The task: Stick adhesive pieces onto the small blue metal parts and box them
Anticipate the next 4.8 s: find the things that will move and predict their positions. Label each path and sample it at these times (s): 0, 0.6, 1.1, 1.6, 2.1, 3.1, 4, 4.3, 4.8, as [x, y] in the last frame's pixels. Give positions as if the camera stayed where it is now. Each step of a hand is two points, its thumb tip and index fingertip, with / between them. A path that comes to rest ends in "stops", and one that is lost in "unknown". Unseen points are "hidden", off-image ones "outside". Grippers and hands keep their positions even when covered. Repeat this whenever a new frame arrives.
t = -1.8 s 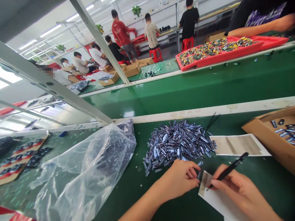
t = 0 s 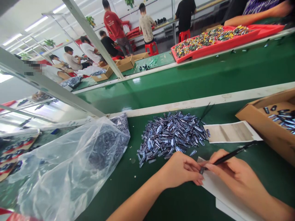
black tweezers: [228, 157] [229, 163] [235, 164] [226, 159] [218, 156] [223, 143] [223, 146] [223, 146] [229, 167]
small blue metal part: [202, 171] [202, 172] [197, 165] hidden hidden hidden hidden hidden hidden
left hand: [210, 183]/[204, 177] [210, 183]/[206, 177] [201, 164]/[199, 164] [287, 129]/outside [192, 153]/[193, 155] [201, 168]/[202, 163] [204, 170]/[204, 171] [204, 170]/[204, 171] [202, 163]/[204, 165]
right hand: [208, 164]/[209, 170] [210, 168]/[209, 172] [221, 165]/[219, 163] [216, 161]/[214, 166] [204, 166]/[208, 169] [205, 150]/[210, 154] [204, 155]/[207, 159] [203, 154]/[206, 159] [211, 165]/[212, 164]

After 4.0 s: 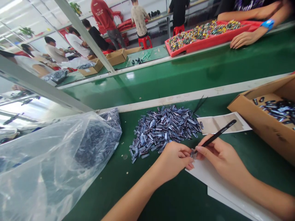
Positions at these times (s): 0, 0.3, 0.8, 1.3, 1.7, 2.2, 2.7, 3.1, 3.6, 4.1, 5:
black tweezers: [215, 136] [216, 137] [221, 156] [217, 143] [215, 135] [218, 134] [219, 134] stops
left hand: [197, 161]/[197, 162] [197, 161]/[197, 162] [195, 155]/[197, 156] outside [198, 152]/[201, 154] [182, 150]/[187, 150] [176, 144]/[177, 146] [176, 145]/[181, 146] [174, 145]/[177, 146] stops
right hand: [197, 146]/[200, 150] [196, 146]/[199, 150] [204, 156]/[205, 155] [203, 143]/[206, 150] [201, 142]/[203, 146] stops

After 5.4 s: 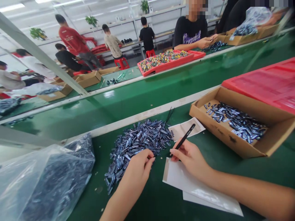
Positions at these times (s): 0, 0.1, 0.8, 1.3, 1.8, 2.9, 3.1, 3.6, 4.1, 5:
black tweezers: [183, 140] [183, 140] [182, 144] [183, 145] [192, 168] [190, 156] [187, 166] [188, 166] [183, 147] [180, 143]
small blue metal part: hidden [159, 159] [169, 166] [169, 165] [166, 168] hidden hidden hidden hidden hidden
left hand: [153, 158]/[155, 161] [159, 161]/[160, 159] [172, 170]/[172, 168] [173, 170]/[170, 167] [170, 165]/[169, 166] outside outside outside outside/[151, 190] [153, 167]/[152, 167]
right hand: [171, 149]/[174, 152] [171, 149]/[175, 151] [170, 156]/[174, 159] [170, 155]/[174, 159] [175, 169]/[171, 170] [179, 171]/[170, 160] [192, 184]/[180, 174] [191, 190]/[180, 169] [167, 161]/[172, 157] [168, 156]/[172, 155]

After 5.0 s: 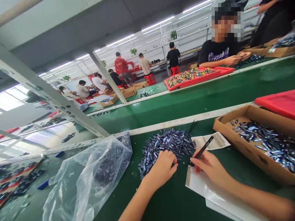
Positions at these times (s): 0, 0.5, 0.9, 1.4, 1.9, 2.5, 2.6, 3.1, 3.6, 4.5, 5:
black tweezers: [202, 150] [199, 148] [198, 151] [199, 151] [201, 151] [202, 152] [202, 151] [205, 157] [213, 152] [198, 151] [197, 152]
small blue metal part: hidden [184, 165] [189, 169] [188, 168] [190, 167] [190, 168] [190, 168] [189, 167] [189, 160] hidden hidden
small blue metal part: hidden hidden hidden hidden hidden hidden hidden hidden hidden [170, 166] [175, 169]
left hand: [176, 166]/[176, 167] [187, 172]/[188, 169] [189, 176]/[191, 176] [189, 175]/[192, 175] [194, 173]/[192, 171] [193, 172]/[192, 171] [194, 173]/[193, 172] [195, 173]/[194, 171] [191, 161]/[190, 164] [170, 168]/[165, 181] [175, 173]/[176, 177]
right hand: [190, 158]/[194, 160] [190, 158]/[194, 160] [190, 160]/[193, 163] [190, 158]/[194, 161] [191, 159]/[195, 163] [191, 160]/[194, 163] [191, 160]/[194, 164] [193, 163]/[193, 166] [198, 154]/[199, 153] [190, 162]/[193, 164] [189, 162]/[192, 166]

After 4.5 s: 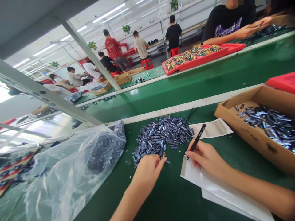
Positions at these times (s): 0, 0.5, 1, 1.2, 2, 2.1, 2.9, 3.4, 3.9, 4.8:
black tweezers: [196, 141] [195, 142] [194, 143] [197, 142] [198, 142] [199, 142] [196, 143] [195, 144] [194, 143] [192, 145]
small blue metal part: [164, 156] [170, 159] [181, 161] [182, 160] [184, 161] [184, 161] hidden hidden hidden hidden
left hand: [164, 157]/[159, 171] [170, 163]/[171, 166] [181, 166]/[182, 163] [184, 166]/[184, 164] [188, 166]/[186, 162] [188, 167]/[186, 163] [226, 130]/[232, 128] [176, 145]/[178, 145] [175, 145]/[171, 152] [174, 156]/[175, 160]
right hand: [186, 152]/[189, 154] [185, 152]/[188, 155] [185, 153]/[188, 156] [186, 151]/[191, 153] [186, 152]/[189, 155] [186, 153]/[189, 156] [190, 148]/[190, 150] [184, 156]/[189, 157] [184, 156]/[189, 158] [183, 158]/[187, 160]

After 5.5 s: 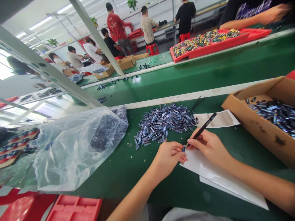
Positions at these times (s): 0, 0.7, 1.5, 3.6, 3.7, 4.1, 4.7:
black tweezers: [201, 130] [203, 131] [207, 145] [210, 128] [210, 128] [209, 128] [204, 130]
left hand: [185, 153]/[185, 150] [189, 153]/[186, 150] [188, 148]/[185, 148] unknown
right hand: [188, 140]/[191, 142] [187, 142]/[190, 144] [196, 147]/[195, 143] [192, 135]/[193, 136] [192, 136]/[193, 136] [191, 136]/[192, 137] [189, 139]/[193, 140]

